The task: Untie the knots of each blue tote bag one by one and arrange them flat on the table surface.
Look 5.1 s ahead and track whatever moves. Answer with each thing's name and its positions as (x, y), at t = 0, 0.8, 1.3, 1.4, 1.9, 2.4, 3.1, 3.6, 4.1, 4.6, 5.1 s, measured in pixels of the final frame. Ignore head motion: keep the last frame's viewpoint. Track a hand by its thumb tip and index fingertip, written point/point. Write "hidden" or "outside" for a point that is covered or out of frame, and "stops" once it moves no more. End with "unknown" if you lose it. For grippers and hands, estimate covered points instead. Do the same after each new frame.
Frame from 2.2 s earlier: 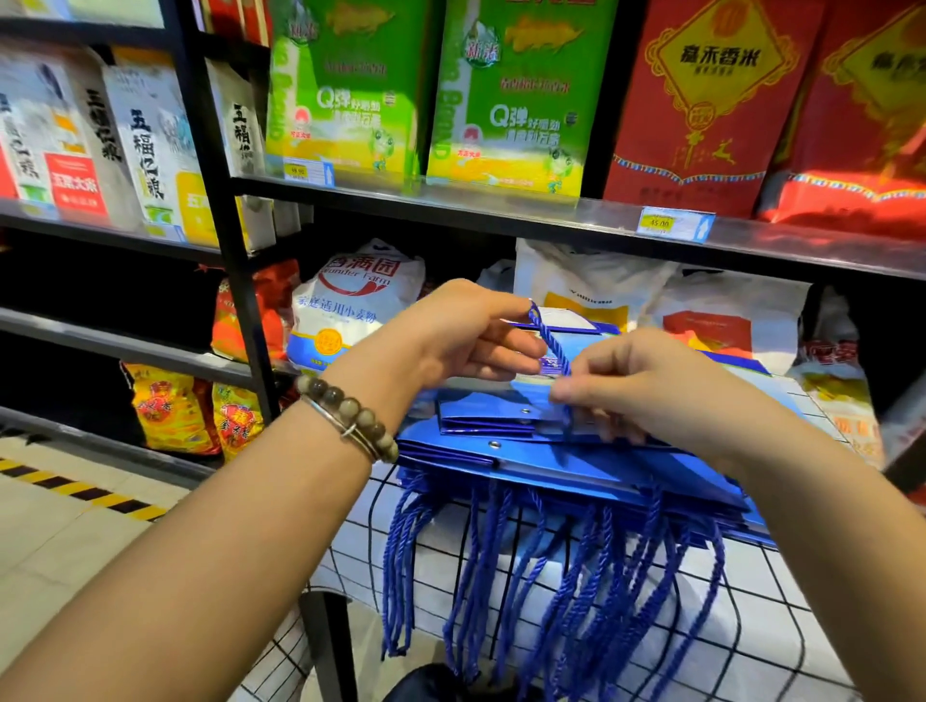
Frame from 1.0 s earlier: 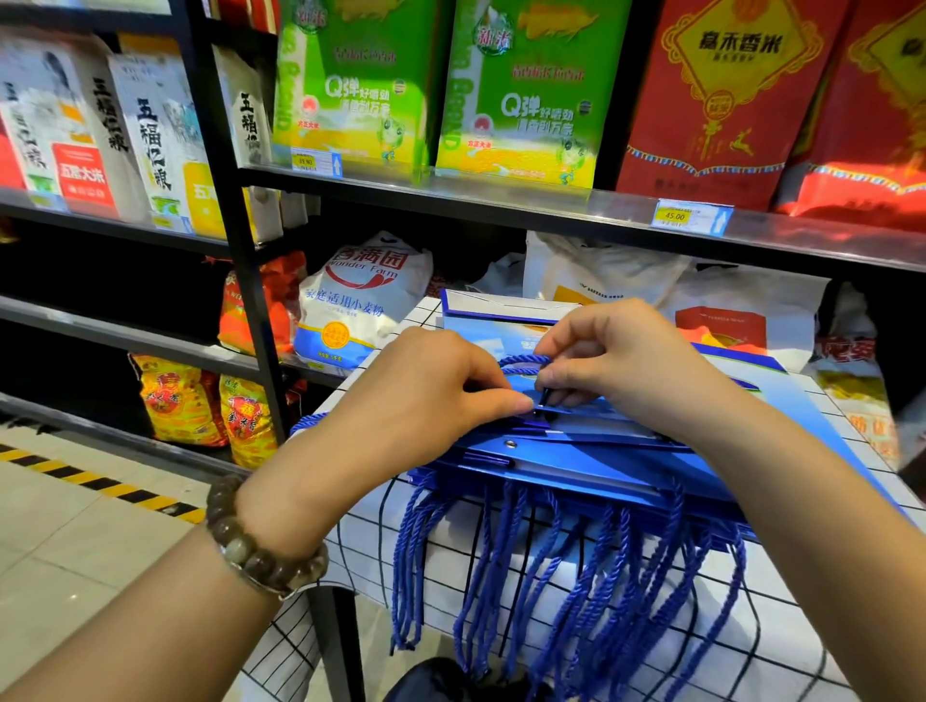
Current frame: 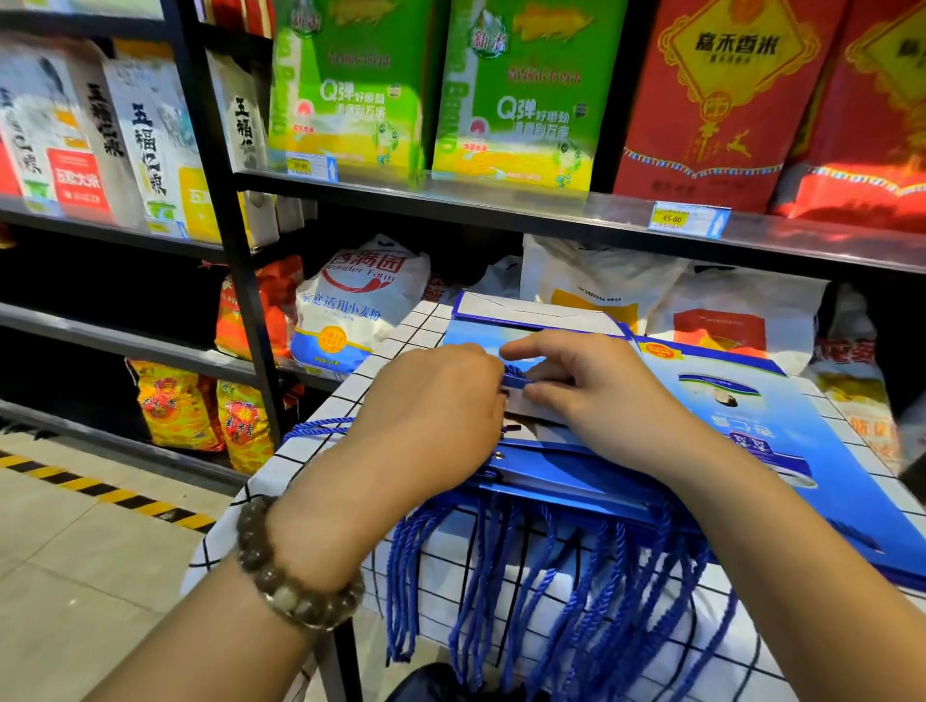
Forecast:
blue paper tote bag with rope handles: (528, 355) (510, 364) (531, 376) (531, 373) (619, 362) (822, 413) (770, 426) (753, 421) (796, 399) stops
blue paper tote bag with rope handles: (564, 469) (564, 469) (564, 469) (564, 469) (564, 469) (564, 469) (564, 469) (564, 469) (564, 469) (562, 385) (558, 388)
left hand: (505, 366)/(498, 371) (516, 420)/(498, 347) (515, 415)/(512, 409) (521, 392)/(517, 387) (567, 371)/(590, 325) (818, 463)/(812, 425) (809, 554)/(767, 474) (816, 556)/(780, 467) (800, 612)/(791, 607) (673, 535)/(655, 538) (732, 579)/(665, 466)
right hand: (520, 381)/(486, 347) (509, 374)/(511, 361) (528, 460)/(508, 404) (532, 442)/(514, 378) (690, 419)/(644, 374) (923, 498)/(868, 457) (756, 463)/(728, 438) (707, 451)/(712, 420) (703, 499)/(657, 493) (656, 434)/(657, 444) (666, 407)/(670, 423)

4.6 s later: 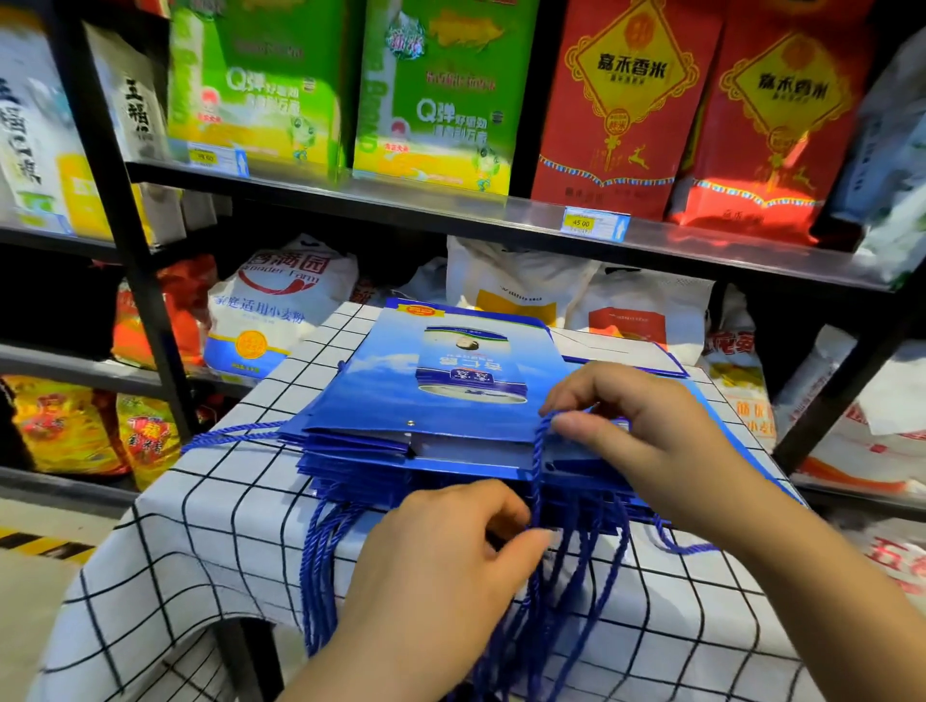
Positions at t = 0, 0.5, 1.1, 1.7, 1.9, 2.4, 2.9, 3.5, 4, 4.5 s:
blue paper tote bag with rope handles: (463, 379) (465, 383) (516, 404) (507, 414) (502, 419) (515, 421) (500, 407) (498, 404) (508, 401) (509, 401)
left hand: (561, 514)/(548, 518) (598, 547)/(548, 449) (588, 498)/(567, 537) (531, 230)/(525, 266) (536, 221)/(532, 254) (526, 258)/(515, 284) (531, 502)/(500, 458) (529, 455)/(494, 467) (500, 437)/(452, 452) (473, 441)/(462, 473)
right hand: (544, 421)/(546, 430) (557, 396)/(559, 410) (670, 418)/(659, 420) (462, 416)/(482, 423) (486, 403)/(499, 401) (511, 407)/(515, 404) (516, 448)/(520, 457) (507, 450)/(507, 485) (473, 432)/(481, 460) (468, 437)/(472, 436)

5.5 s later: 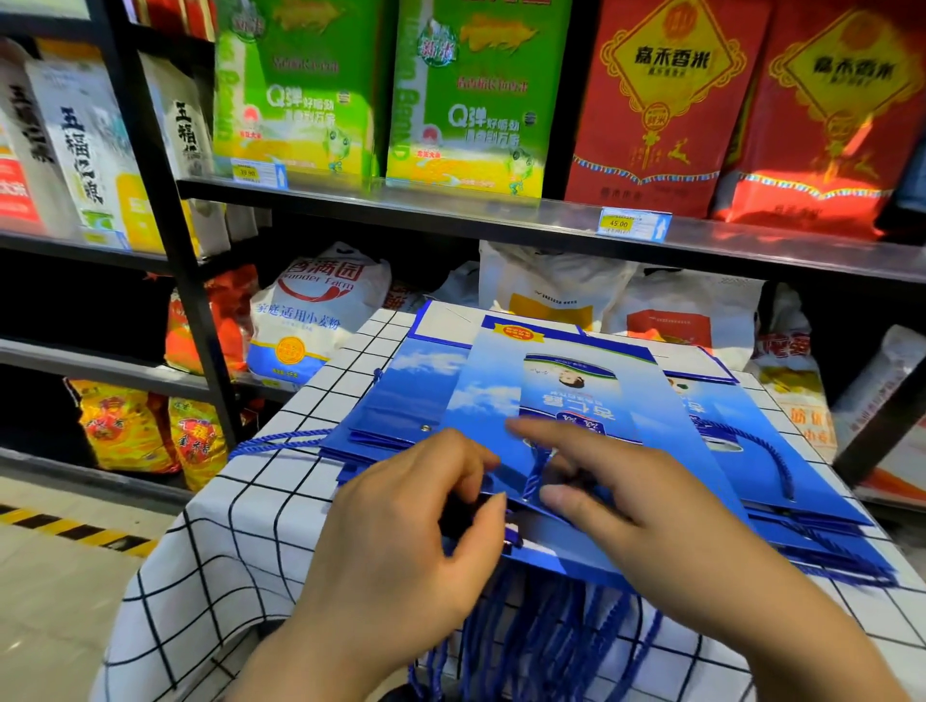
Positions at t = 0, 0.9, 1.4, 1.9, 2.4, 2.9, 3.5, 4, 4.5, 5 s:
blue paper tote bag with rope handles: (572, 423) (534, 386) (564, 271) (526, 400) (519, 407) (526, 407) (525, 408) (526, 413) (516, 408) (506, 403)
left hand: (503, 500)/(471, 498) (410, 439)/(440, 419) (595, 455)/(578, 338) (542, 511)/(564, 423) (391, 500)/(409, 472) (498, 271)/(495, 342) (534, 241)/(537, 289) (569, 302)/(551, 332) (524, 472)/(490, 449) (508, 452)/(484, 454)
right hand: (523, 476)/(489, 434) (527, 426)/(526, 413) (684, 342)/(689, 299) (822, 460)/(841, 431) (515, 497)/(517, 494) (555, 434)/(527, 442) (529, 556)/(518, 550) (525, 412)/(539, 422) (509, 435)/(522, 429) (498, 437)/(504, 453)

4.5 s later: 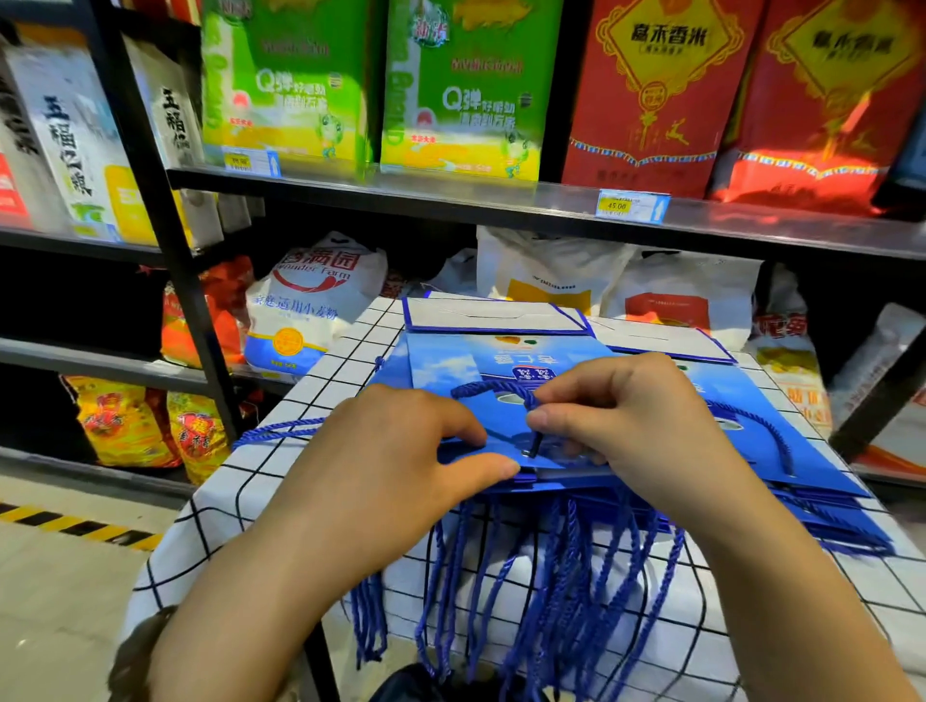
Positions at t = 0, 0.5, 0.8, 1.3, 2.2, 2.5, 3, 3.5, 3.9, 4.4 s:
blue paper tote bag with rope handles: (521, 388) (512, 383) (510, 376) (504, 380) (518, 395) (527, 395) (508, 363) (579, 169) (498, 375) (496, 383)
left hand: (531, 450)/(496, 430) (517, 430)/(490, 435) (485, 390)/(471, 417) (484, 436)/(496, 432) (473, 402)/(441, 435) (494, 418)/(488, 405) (393, 331)/(407, 315) (574, 357)/(579, 202) (534, 478)/(536, 401) (482, 461)/(458, 442)
right hand: (514, 415)/(528, 409) (504, 418)/(511, 432) (513, 421)/(470, 403) (489, 419)/(462, 437) (485, 450)/(469, 439) (482, 460)/(471, 449) (464, 361)/(467, 350) (701, 204)/(755, 148) (623, 392)/(646, 383) (554, 403)/(552, 429)

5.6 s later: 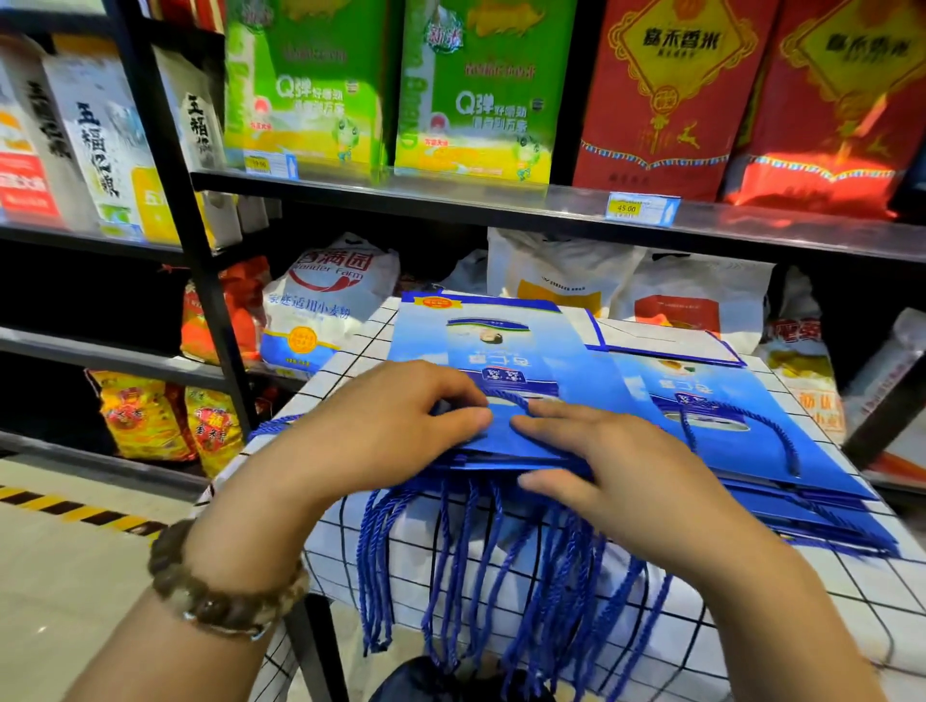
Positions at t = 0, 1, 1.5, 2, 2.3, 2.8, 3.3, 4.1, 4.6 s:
blue paper tote bag with rope handles: (503, 376) (740, 317) (712, 391) (701, 399) stops
blue paper tote bag with rope handles: (521, 369) (521, 369) (521, 369) (521, 369) (521, 369) (521, 369) (519, 372) (531, 377) (511, 398)
left hand: (500, 417)/(500, 417) (673, 325)/(709, 319) (638, 393)/(650, 356) (624, 461)/(570, 380) (634, 471)/(569, 383) (646, 512)/(582, 393) (688, 536)/(645, 548) (532, 271)/(523, 314) (509, 461)/(474, 429)

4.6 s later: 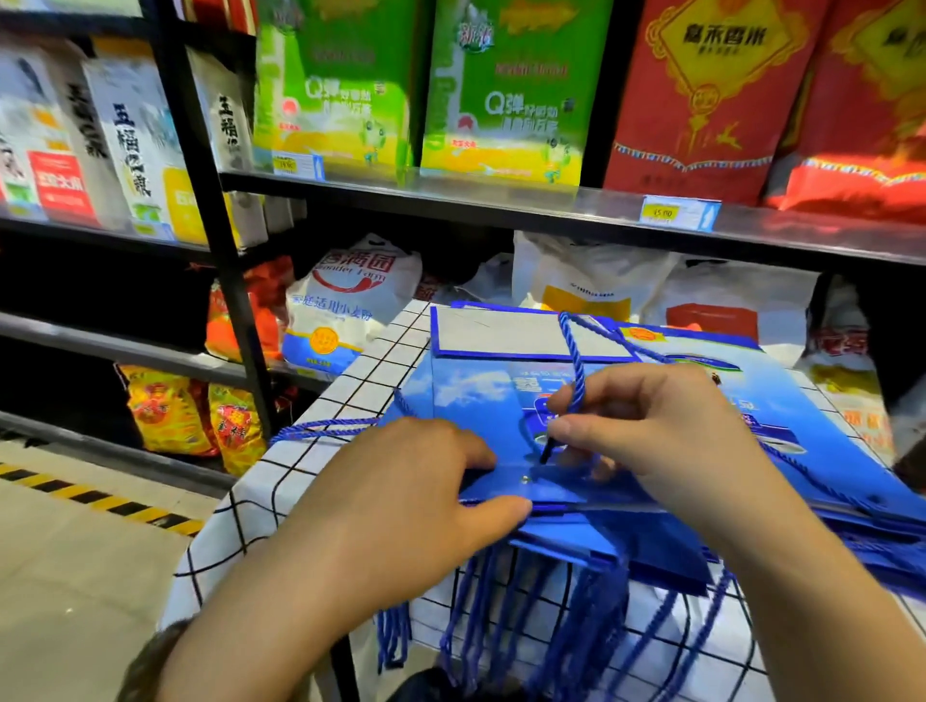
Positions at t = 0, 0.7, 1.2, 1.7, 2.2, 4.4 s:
blue paper tote bag with rope handles: (543, 412) (533, 422) (523, 405) (528, 402) (527, 415) (606, 406)
left hand: (545, 486)/(504, 446) (524, 525)/(522, 404) (479, 411)/(469, 427) (479, 484)/(472, 488) (498, 496)/(464, 529) (601, 508)/(604, 420)
right hand: (535, 427)/(544, 419) (512, 468)/(519, 472) (513, 476)/(489, 473) (501, 453)/(476, 454) (487, 489)/(470, 478) (877, 473)/outside

